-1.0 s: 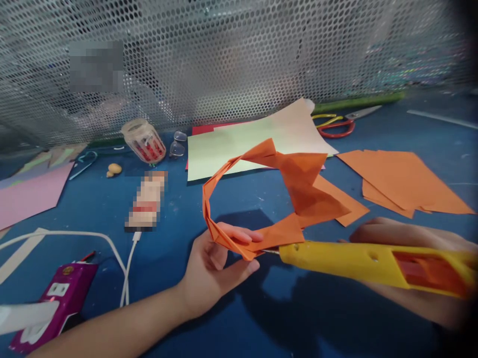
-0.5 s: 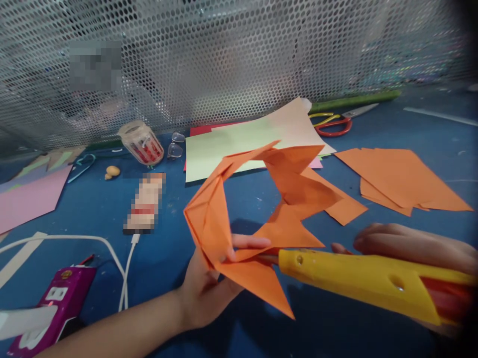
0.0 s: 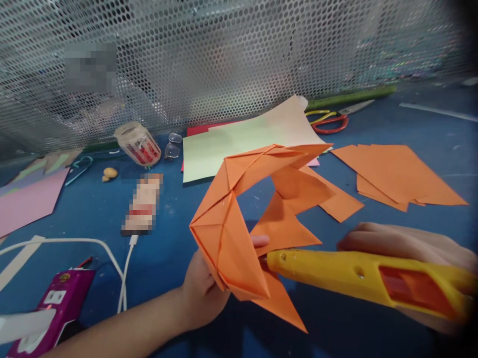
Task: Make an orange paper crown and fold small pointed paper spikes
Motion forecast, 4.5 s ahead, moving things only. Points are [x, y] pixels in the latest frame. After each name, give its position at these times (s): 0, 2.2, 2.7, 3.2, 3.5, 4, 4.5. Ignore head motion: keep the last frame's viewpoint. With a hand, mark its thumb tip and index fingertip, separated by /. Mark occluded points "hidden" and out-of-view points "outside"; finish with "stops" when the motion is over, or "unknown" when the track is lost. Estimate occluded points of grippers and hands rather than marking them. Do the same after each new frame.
orange paper crown: [258, 221] [242, 195] [235, 197] [251, 211] [252, 218] [256, 217] [262, 215]
yellow hot glue gun: [370, 278] [363, 261] [385, 148] [376, 166] [394, 178] stops
left hand: [245, 264]/[255, 267] [236, 225]/[231, 227] [223, 218]/[226, 214] [236, 231]/[242, 230] [213, 228]/[248, 236] [235, 241]/[246, 227] [242, 237]/[247, 234]
right hand: [336, 261]/[328, 250] [354, 249]/[333, 234] [346, 173]/[379, 168] [338, 173]/[357, 158] [262, 252]/[269, 227] [263, 243]/[273, 246] [269, 248]/[270, 248]

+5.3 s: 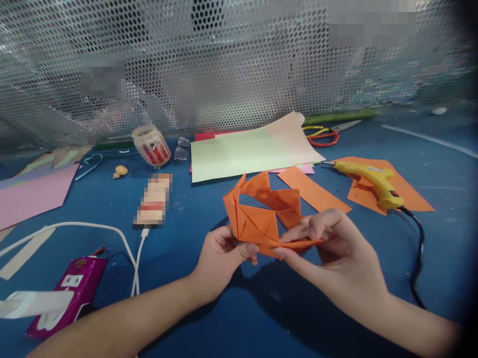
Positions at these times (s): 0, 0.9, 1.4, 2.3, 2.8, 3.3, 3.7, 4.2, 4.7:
orange paper crown: [267, 217] [263, 217] [263, 217] [273, 199] [259, 203] [254, 210] [247, 207] [248, 204] [246, 209]
yellow hot glue gun: [372, 179] [372, 179] [372, 179] [372, 179] [372, 179] [372, 179] [372, 179] [370, 175] [358, 159]
left hand: [259, 234]/[256, 242] [267, 240]/[264, 245] [268, 240]/[265, 247] [232, 209]/[234, 211] [242, 219]/[239, 217] [248, 217]/[231, 208] [234, 212]/[231, 212] [238, 212]/[234, 206] [233, 213]/[231, 209]
right hand: [276, 244]/[308, 245] [272, 253]/[287, 250] [281, 248]/[292, 250] [296, 225]/[288, 243] [299, 213]/[284, 223] [299, 219]/[285, 229] [308, 196]/[309, 199] [341, 181]/[402, 190] [347, 167]/[351, 168]

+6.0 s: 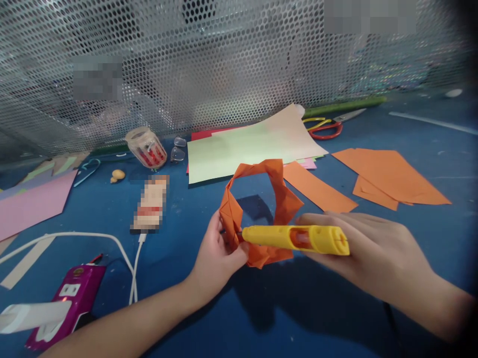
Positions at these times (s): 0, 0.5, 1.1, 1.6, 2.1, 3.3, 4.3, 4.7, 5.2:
orange paper crown: [259, 211] [260, 211] [259, 210] [259, 215] [262, 220] [272, 233] [279, 268] stops
yellow hot glue gun: [297, 238] [299, 237] [316, 224] [334, 215] [335, 211] [360, 190] [340, 231] [337, 247] [338, 247]
left hand: [266, 250]/[238, 215] [261, 248]/[239, 210] [249, 220]/[247, 217] [243, 221]/[247, 217] [245, 223]/[250, 222] [251, 232]/[256, 229] [242, 219]/[251, 220] [245, 220]/[251, 223] [246, 220]/[253, 224]
right hand: [305, 238]/[299, 231] [310, 237]/[298, 225] [312, 215]/[305, 219] [315, 210]/[313, 213] [311, 214]/[318, 218] [309, 205]/[331, 213] [309, 221]/[315, 219] [342, 251]/[318, 220] [338, 242]/[319, 210]

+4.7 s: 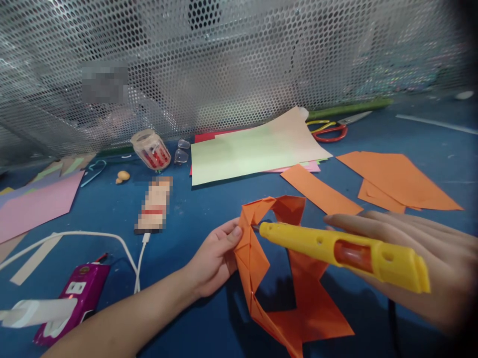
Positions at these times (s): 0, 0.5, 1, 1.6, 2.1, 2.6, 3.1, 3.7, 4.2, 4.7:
orange paper crown: [284, 271] [284, 271] [283, 271] [286, 281] [284, 283] [286, 283] [291, 287] [291, 295] [284, 292] [280, 285]
yellow hot glue gun: [340, 251] [339, 251] [355, 262] [361, 217] [356, 211] [353, 212] [354, 215] [353, 223] [366, 245] [367, 263]
left hand: [248, 222]/[254, 225] [249, 222]/[255, 226] [241, 225]/[250, 227] [249, 238]/[258, 237] [253, 242]/[261, 238] [256, 245]/[264, 242] [256, 243]/[265, 241] [245, 231]/[259, 235] [237, 222]/[246, 234] [241, 228]/[249, 228]
right hand: [345, 255]/[322, 223] [341, 246]/[322, 213] [327, 250]/[321, 225] [327, 208]/[328, 207] [331, 197]/[327, 201] [325, 207]/[321, 203] [324, 206]/[320, 202] [323, 216]/[317, 212] [340, 245]/[326, 220] [345, 257]/[322, 227]

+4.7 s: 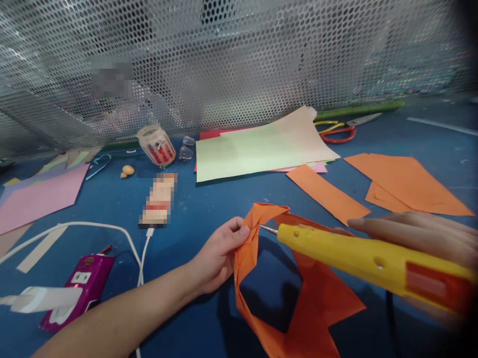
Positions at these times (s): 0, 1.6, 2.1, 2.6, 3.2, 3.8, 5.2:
orange paper crown: [286, 282] [289, 283] [288, 284] [273, 214] [257, 205] [262, 211] [274, 211]
yellow hot glue gun: [377, 265] hidden [365, 270] [364, 214] [364, 171] [363, 170] [368, 173]
left hand: [247, 225]/[255, 226] [252, 228]/[262, 231] [255, 235]/[266, 234] [237, 218]/[245, 218] [245, 221]/[248, 217] [253, 226]/[255, 226] [248, 221]/[269, 227]

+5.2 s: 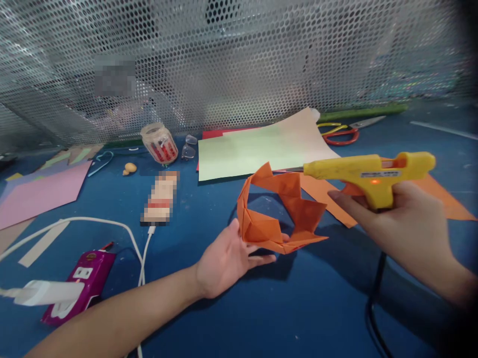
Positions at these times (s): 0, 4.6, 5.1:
orange paper crown: [278, 210] [244, 198] [244, 198]
yellow hot glue gun: [372, 175] hidden outside
left hand: [252, 219]/[271, 226] [284, 290]/[268, 300] [286, 332]/[316, 354]

